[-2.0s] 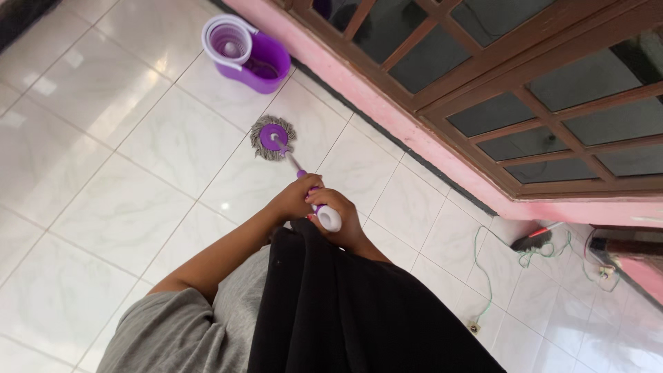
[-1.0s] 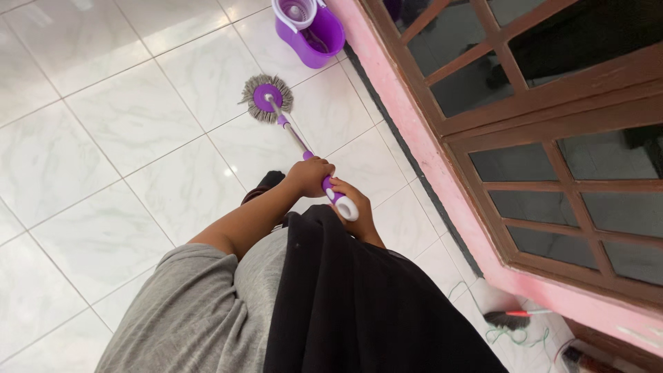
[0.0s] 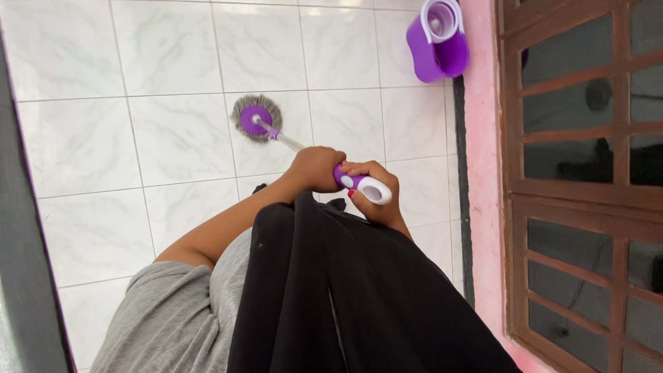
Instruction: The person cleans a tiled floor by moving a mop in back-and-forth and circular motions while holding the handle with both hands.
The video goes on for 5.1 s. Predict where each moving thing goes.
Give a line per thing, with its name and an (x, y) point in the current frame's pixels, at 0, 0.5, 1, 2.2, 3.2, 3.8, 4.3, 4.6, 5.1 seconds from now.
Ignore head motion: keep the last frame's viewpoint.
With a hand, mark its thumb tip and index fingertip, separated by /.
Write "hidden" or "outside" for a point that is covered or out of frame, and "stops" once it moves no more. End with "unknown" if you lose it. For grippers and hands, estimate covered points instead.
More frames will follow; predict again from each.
purple spin mop: (288, 142) (265, 128) (259, 161) (253, 186) (253, 186) (207, 185) (209, 180) (195, 157) (288, 154)
left hand: (341, 182)/(335, 170) (318, 165)/(313, 158) (326, 172)/(316, 161) (301, 164)/(296, 162) (327, 167)/(314, 162) (271, 193)/(266, 185) (254, 204)/(255, 189) (242, 192)/(242, 180) (320, 187)/(322, 176)
right hand: (348, 197)/(347, 177) (325, 194)/(320, 174) (339, 187)/(331, 172) (309, 193)/(292, 185) (332, 194)/(318, 182) (281, 231)/(266, 218) (235, 237)/(225, 222) (233, 229)/(222, 215) (309, 210)/(312, 189)

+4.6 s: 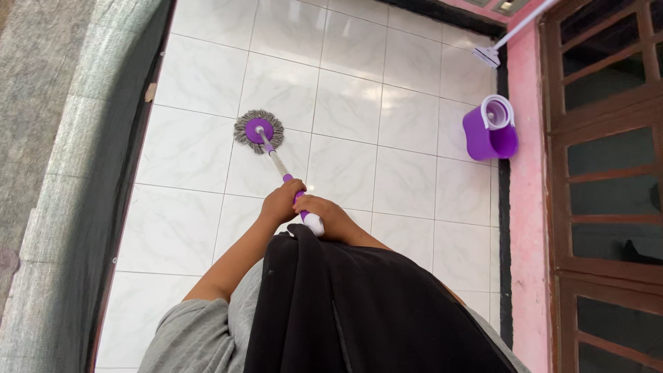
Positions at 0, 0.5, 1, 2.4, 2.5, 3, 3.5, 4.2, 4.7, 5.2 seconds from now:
purple spin mop: (278, 163) (359, 166) (400, 138) (468, 164) (471, 163) (509, 154) (522, 159) (470, 164) (420, 135) (421, 166)
left hand: (304, 202)/(305, 192) (376, 201)/(379, 193) (400, 179)/(403, 171) (458, 215)/(463, 206) (460, 214)/(467, 204) (486, 202)/(493, 195) (532, 216)/(530, 209) (495, 193)/(492, 187) (442, 167)/(434, 160) (450, 179)/(439, 174)
right hand: (302, 225)/(296, 210) (378, 208)/(384, 189) (406, 181)/(412, 168) (523, 189)/(497, 194) (530, 188)/(501, 191) (528, 176)/(516, 176) (614, 226)/(602, 208) (567, 188)/(553, 181) (482, 176)/(477, 165) (496, 170)/(490, 166)

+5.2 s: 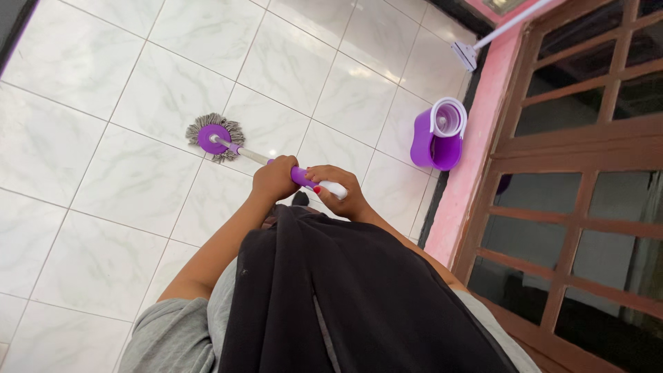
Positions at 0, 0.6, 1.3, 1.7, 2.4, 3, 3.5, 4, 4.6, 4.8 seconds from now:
purple spin mop: (253, 156) (248, 152) (268, 195) (285, 247) (249, 239) (207, 182) (239, 163) (259, 138) (251, 131) (246, 133)
left hand: (303, 180)/(295, 170) (328, 179)/(316, 158) (332, 208)/(325, 204) (328, 249)/(321, 243) (298, 251)/(293, 247) (251, 213)/(247, 201) (269, 215)/(269, 201) (259, 183)/(266, 173) (249, 176)/(257, 168) (250, 190)/(258, 180)
right hand: (317, 187)/(313, 180) (332, 185)/(324, 170) (348, 231)/(340, 217) (351, 297)/(341, 293) (307, 301)/(296, 286) (247, 264)/(239, 249) (248, 241)/(248, 223) (233, 194)/(240, 183) (220, 183)/(229, 171) (223, 195)/(233, 184)

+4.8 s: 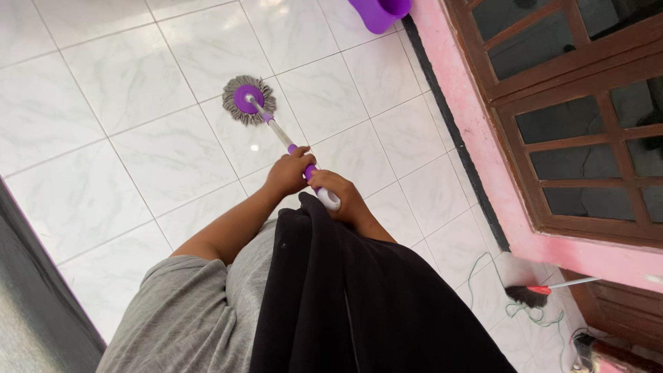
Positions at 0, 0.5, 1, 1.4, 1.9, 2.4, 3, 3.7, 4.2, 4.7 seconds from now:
purple spin mop: (279, 132) (319, 153) (334, 149) (397, 176) (432, 221) (427, 196) (416, 205) (349, 145) (291, 115) (256, 65)
left hand: (312, 176)/(312, 163) (337, 196)/(340, 183) (365, 199)/(363, 187) (379, 219)/(387, 210) (412, 260)/(415, 251) (395, 231)/(403, 222) (391, 248)/(399, 240) (363, 200)/(364, 190) (339, 152)/(337, 140) (313, 104)/(311, 97)
right hand: (311, 200)/(313, 186) (334, 203)/(337, 191) (375, 223)/(375, 209) (388, 238)/(397, 230) (428, 285)/(439, 275) (405, 254)/(423, 241) (417, 275)/(428, 264) (371, 227)/(377, 213) (352, 158)/(349, 142) (334, 123)/(323, 101)

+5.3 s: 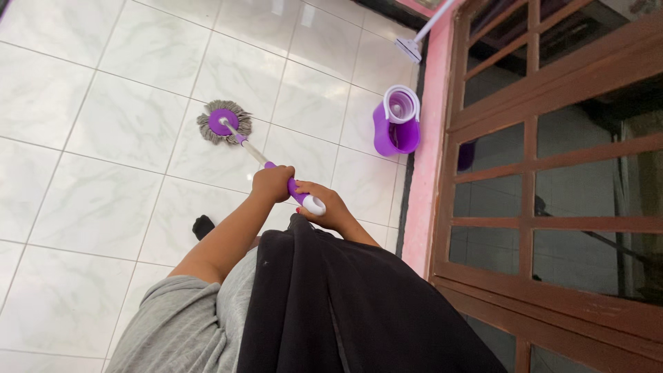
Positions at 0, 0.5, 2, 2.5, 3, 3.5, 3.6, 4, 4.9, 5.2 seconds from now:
purple spin mop: (254, 151) (236, 172) (125, 196) (85, 138) (136, 110) (170, 142) (182, 141) (208, 194) (321, 314) (343, 366)
left hand: (289, 187)/(291, 178) (283, 204)/(280, 194) (193, 205)/(186, 192) (157, 180)/(161, 167) (160, 168)/(168, 155) (173, 191)/(183, 182) (181, 193)/(192, 183) (209, 254)/(221, 244) (294, 366)/(306, 356) outside
right hand: (300, 210)/(299, 190) (292, 219)/(288, 201) (181, 239)/(172, 230) (105, 197)/(104, 188) (100, 189)/(107, 177) (109, 197)/(119, 191) (129, 206)/(139, 197) (165, 281)/(173, 272) outside outside

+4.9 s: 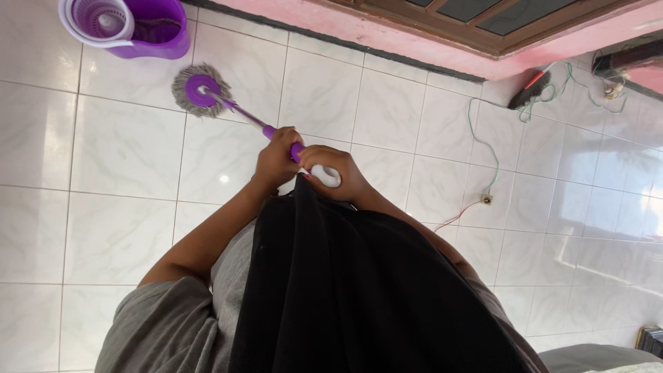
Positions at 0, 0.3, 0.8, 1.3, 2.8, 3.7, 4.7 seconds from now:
purple spin mop: (249, 116) (311, 106) (266, 126) (213, 162) (54, 370) outside outside
left hand: (306, 157)/(299, 143) (351, 151)/(345, 143) (318, 149)/(308, 142) (265, 178)/(254, 170) (105, 290)/(92, 289) (36, 306)/(20, 313) outside
right hand: (305, 178)/(305, 168) (356, 173)/(353, 160) (332, 171)/(317, 147) (267, 198)/(251, 191) (110, 291)/(89, 301) (2, 357)/outside outside

